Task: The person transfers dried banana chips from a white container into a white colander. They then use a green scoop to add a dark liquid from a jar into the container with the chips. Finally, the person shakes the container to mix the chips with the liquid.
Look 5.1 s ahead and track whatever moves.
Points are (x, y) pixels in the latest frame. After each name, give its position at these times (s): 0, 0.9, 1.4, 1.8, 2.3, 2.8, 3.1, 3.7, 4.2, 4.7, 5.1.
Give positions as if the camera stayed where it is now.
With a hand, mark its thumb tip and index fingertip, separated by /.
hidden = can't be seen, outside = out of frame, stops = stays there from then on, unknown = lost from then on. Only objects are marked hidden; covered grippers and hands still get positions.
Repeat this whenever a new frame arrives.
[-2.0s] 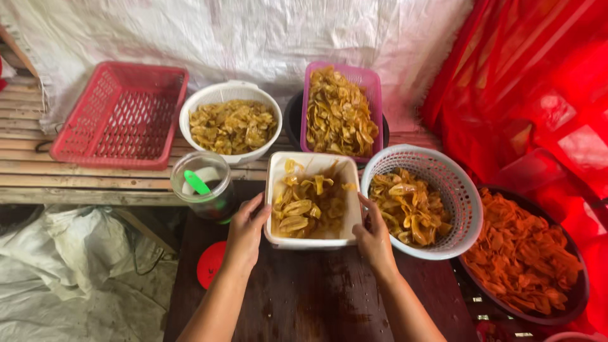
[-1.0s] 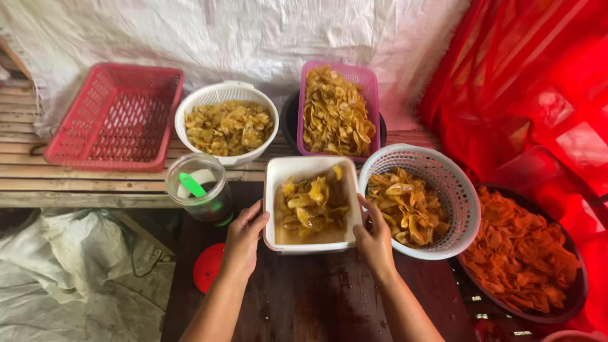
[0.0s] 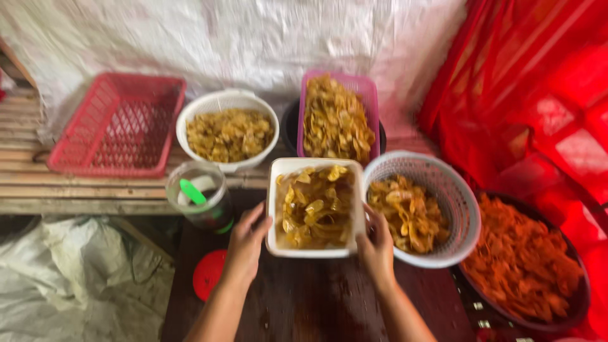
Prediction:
right hand: (365, 247)/(372, 217) (365, 237)/(368, 207) (362, 238)/(364, 209) (364, 249)/(368, 220) (364, 244)/(369, 214) (364, 238)/(369, 209) (362, 244)/(367, 217) (358, 239)/(359, 212) (359, 240)/(359, 212) (359, 243)/(361, 213) (363, 230)/(368, 201)

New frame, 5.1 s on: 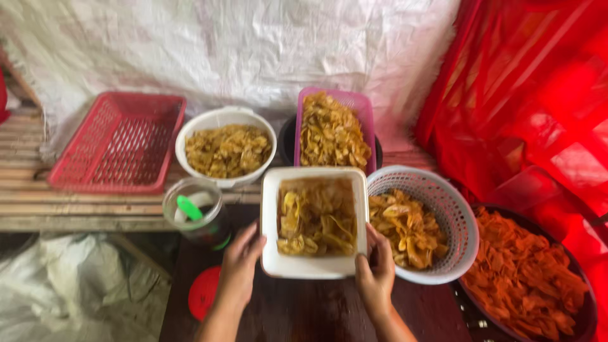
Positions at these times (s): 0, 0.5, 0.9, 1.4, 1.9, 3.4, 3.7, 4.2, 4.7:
left hand: (264, 230)/(261, 214) (263, 229)/(261, 212) (264, 242)/(266, 229) (264, 238)/(263, 227) (265, 234)/(266, 220) (263, 238)/(261, 223) (264, 239)/(267, 226) (262, 239)/(261, 225) (265, 237)/(265, 222)
right hand: (360, 239)/(364, 209) (361, 238)/(365, 208) (356, 252)/(355, 224) (357, 258)/(359, 228) (359, 254)/(361, 225) (358, 254)/(363, 227) (358, 263)/(363, 233) (358, 256)/(364, 229) (362, 253)/(366, 224)

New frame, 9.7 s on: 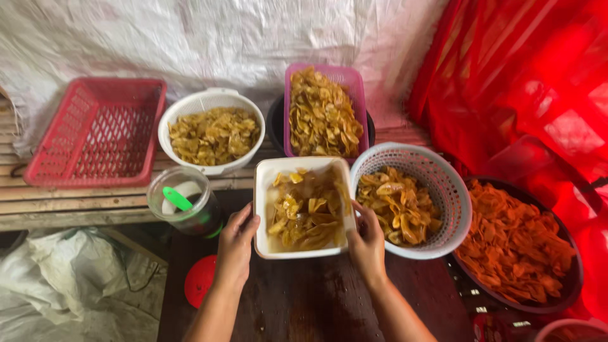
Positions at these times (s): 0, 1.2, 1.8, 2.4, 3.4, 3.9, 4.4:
white square container of banana chips: (303, 208) (306, 222) (306, 212) (303, 220) (301, 208) stops

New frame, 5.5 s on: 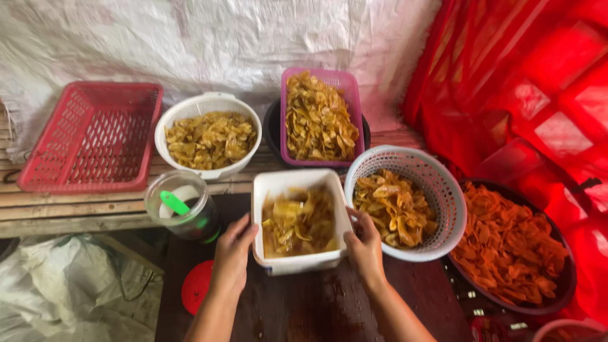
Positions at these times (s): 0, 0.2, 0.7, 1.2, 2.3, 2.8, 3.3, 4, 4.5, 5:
right hand: (349, 243)/(350, 215) (353, 247)/(357, 219) (355, 243)/(359, 214) (356, 248)/(360, 217) (353, 251)/(356, 223) (359, 249)/(363, 220) (355, 250)/(358, 219) (348, 243)/(350, 213) (349, 246)/(351, 218) (348, 248)/(350, 218)

